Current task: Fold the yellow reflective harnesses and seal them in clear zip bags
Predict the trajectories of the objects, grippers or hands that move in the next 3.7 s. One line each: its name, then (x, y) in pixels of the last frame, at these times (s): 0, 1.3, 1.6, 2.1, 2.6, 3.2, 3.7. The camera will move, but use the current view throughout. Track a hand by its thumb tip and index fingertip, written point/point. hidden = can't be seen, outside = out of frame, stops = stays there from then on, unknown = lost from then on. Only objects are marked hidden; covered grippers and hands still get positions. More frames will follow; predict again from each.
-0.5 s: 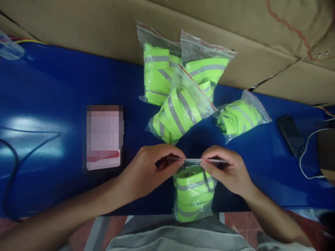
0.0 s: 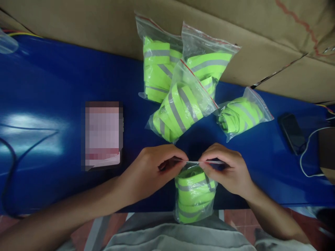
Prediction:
clear zip bag with folded yellow reflective harness: (195, 192) (192, 198) (192, 198) (197, 187) (283, 116) (284, 113) outside
clear zip bag with folded yellow reflective harness: (181, 105) (181, 105) (181, 105) (181, 105) (181, 105) (184, 113) (194, 125)
left hand: (183, 162)/(188, 165) (185, 165)/(188, 167) (183, 163)/(187, 166) (181, 152)/(181, 156) (168, 133)/(158, 102) (177, 140)/(159, 98) (176, 147)/(176, 111)
right hand: (200, 164)/(201, 165) (193, 167)/(193, 168) (196, 169)/(194, 167) (209, 156)/(207, 142) (329, 130)/(333, 125) (303, 114)/(310, 105) (232, 152)/(257, 130)

